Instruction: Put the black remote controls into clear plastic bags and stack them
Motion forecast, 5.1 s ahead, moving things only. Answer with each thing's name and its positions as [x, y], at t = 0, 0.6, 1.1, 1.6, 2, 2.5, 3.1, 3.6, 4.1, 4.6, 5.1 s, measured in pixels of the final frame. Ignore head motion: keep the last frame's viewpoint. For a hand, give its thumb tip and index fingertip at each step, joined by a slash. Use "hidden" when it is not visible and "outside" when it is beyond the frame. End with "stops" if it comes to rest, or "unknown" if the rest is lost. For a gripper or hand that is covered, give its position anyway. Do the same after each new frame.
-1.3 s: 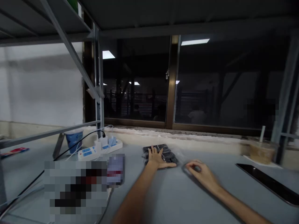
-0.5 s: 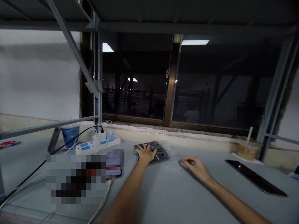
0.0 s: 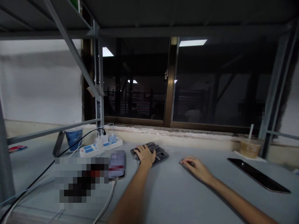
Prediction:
black remote control: [155, 159] [154, 162] [154, 160] [157, 162] [158, 162] [160, 162] [165, 164] [165, 164] [161, 164] [162, 162] [164, 163]
clear plastic bag: [157, 159] [156, 162] [156, 159] [159, 161] [160, 162] [163, 162] [168, 164] [167, 164] [164, 163] [166, 162] [166, 163]
left hand: [154, 150]/[144, 146] [168, 155]/[165, 152] [168, 155]/[162, 151] [174, 163]/[168, 156] [175, 164]/[169, 156] [177, 167]/[173, 157] [183, 173]/[179, 161] [182, 173]/[179, 163] [180, 170]/[177, 162] [181, 166]/[179, 160] [183, 169]/[180, 159]
right hand: [183, 162]/[181, 166] [181, 167]/[184, 170] [185, 162]/[193, 172] [184, 163]/[182, 162] [187, 159]/[185, 159] [188, 156]/[184, 163] [189, 159]/[182, 160] [188, 160]/[183, 164] [179, 161]/[186, 168] [185, 165]/[181, 164] [183, 163]/[189, 169]

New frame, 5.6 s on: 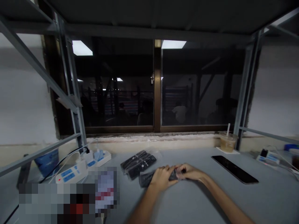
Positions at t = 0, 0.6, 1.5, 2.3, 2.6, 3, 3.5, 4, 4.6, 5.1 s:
black remote control: [158, 177] [160, 173] [158, 178] [157, 175] [156, 174] [154, 169] [157, 166] [162, 164] [156, 170] [164, 165]
clear plastic bag: [161, 176] [162, 171] [159, 179] [158, 174] [157, 174] [155, 169] [160, 165] [161, 163] [155, 169] [161, 166]
left hand: [178, 183]/[175, 170] [177, 177]/[177, 162] [177, 182]/[175, 168] [175, 181]/[168, 174] [173, 176]/[167, 171] [170, 172]/[165, 167] [168, 168]/[161, 167] [172, 166]/[164, 166] [174, 174]/[169, 160] [171, 168]/[169, 157]
right hand: [177, 177]/[181, 179] [178, 171]/[184, 173] [177, 175]/[177, 178] [176, 174]/[178, 178] [174, 170]/[175, 175] [171, 166]/[172, 170] [174, 161]/[172, 162] [178, 158]/[176, 161] [172, 164]/[171, 168] [175, 158]/[176, 162]

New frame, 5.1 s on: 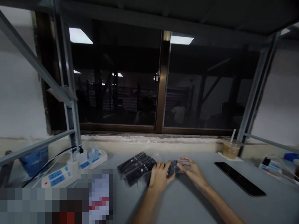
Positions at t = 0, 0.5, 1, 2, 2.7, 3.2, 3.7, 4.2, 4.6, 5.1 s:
black remote control: [166, 171] [184, 164] [188, 161] [183, 162] [187, 165] stops
black remote control: [141, 172] [141, 172] [141, 172] [145, 175] [141, 175] [141, 174] [151, 170] [149, 172] [150, 172] [154, 173]
clear plastic bag: [164, 173] [161, 176] [160, 186] [164, 194] stops
clear plastic bag: [143, 170] [143, 170] [143, 170] [147, 174] [143, 174] [143, 173] [154, 168] [152, 171] [153, 171] [157, 173]
left hand: [173, 174]/[171, 162] [172, 177]/[170, 166] [169, 176]/[165, 177] [159, 170]/[155, 161] [155, 171]/[153, 164] [153, 171]/[148, 163] [162, 168]/[161, 158] [161, 170]/[160, 161] [161, 173]/[161, 163] [167, 177]/[167, 165]
right hand: [177, 164]/[178, 168] [200, 155]/[196, 159] [201, 160]/[201, 160] [186, 163]/[184, 162] [168, 187]/[167, 188] [185, 160]/[182, 159] [182, 160]/[179, 157] [180, 163]/[177, 160] [175, 166]/[173, 165] [179, 165]/[175, 167]

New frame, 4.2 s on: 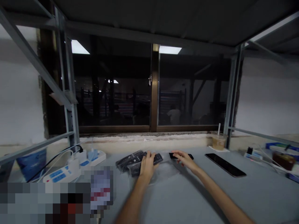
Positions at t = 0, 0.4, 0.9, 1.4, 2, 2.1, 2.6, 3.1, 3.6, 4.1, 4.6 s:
black remote control: [146, 164] [147, 164] [151, 165] [155, 167] [155, 163] [155, 162] [173, 156] [182, 154] [175, 156] [177, 157] [176, 160]
clear plastic bag: [149, 164] [150, 164] [152, 164] [157, 167] [156, 165] [156, 164] [151, 164] [147, 165] [156, 172] [153, 173] [148, 176]
left hand: [157, 163]/[156, 156] [157, 166]/[157, 158] [163, 168]/[162, 158] [167, 172]/[167, 160] [167, 171]/[169, 159] [165, 171]/[168, 158] [162, 166]/[161, 157] [159, 156]/[157, 160] [176, 181]/[172, 166] [174, 175]/[171, 163] [169, 178]/[168, 170]
right hand: [173, 154]/[171, 153] [169, 158]/[168, 158] [173, 156]/[170, 160] [173, 162]/[172, 164] [172, 161]/[169, 163] [172, 161]/[169, 163] [184, 148]/[181, 151] [198, 149]/[195, 151] [181, 155]/[182, 154] [182, 164]/[184, 160] [179, 165]/[178, 158]

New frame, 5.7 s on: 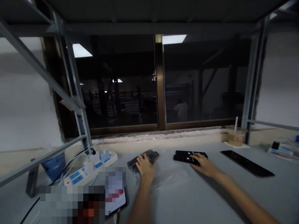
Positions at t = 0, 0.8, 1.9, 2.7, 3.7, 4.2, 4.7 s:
black remote control: [146, 162] [148, 162] [162, 167] [170, 166] [191, 153] [191, 156] [190, 158]
clear plastic bag: [147, 161] [150, 161] [165, 166] [172, 165] [166, 160] [169, 161] [163, 175]
left hand: [152, 161]/[145, 156] [153, 162]/[148, 156] [169, 169]/[168, 163] [176, 169]/[176, 159] [163, 162]/[163, 153] [170, 163]/[167, 157] [185, 184]/[178, 171]
right hand: [192, 164]/[190, 157] [192, 165]/[190, 157] [183, 162]/[184, 166] [185, 159]/[185, 165] [205, 144]/[204, 150] [204, 148]/[200, 146] [192, 161]/[192, 154]

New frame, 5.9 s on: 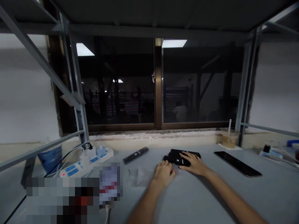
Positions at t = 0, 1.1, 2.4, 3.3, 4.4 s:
black remote control: [136, 155] [136, 156] [156, 160] [160, 162] [163, 158]
clear plastic bag: [137, 154] [138, 155] [161, 159] [161, 162] [164, 158]
left hand: [174, 170]/[172, 171] [142, 158]/[138, 153] [159, 164]/[160, 155] [164, 166]/[168, 155] [165, 162]/[170, 150]
right hand: [180, 167]/[179, 154] [168, 173]/[166, 168] [183, 152]/[180, 152] [177, 160]/[174, 160] [179, 153]/[178, 157]

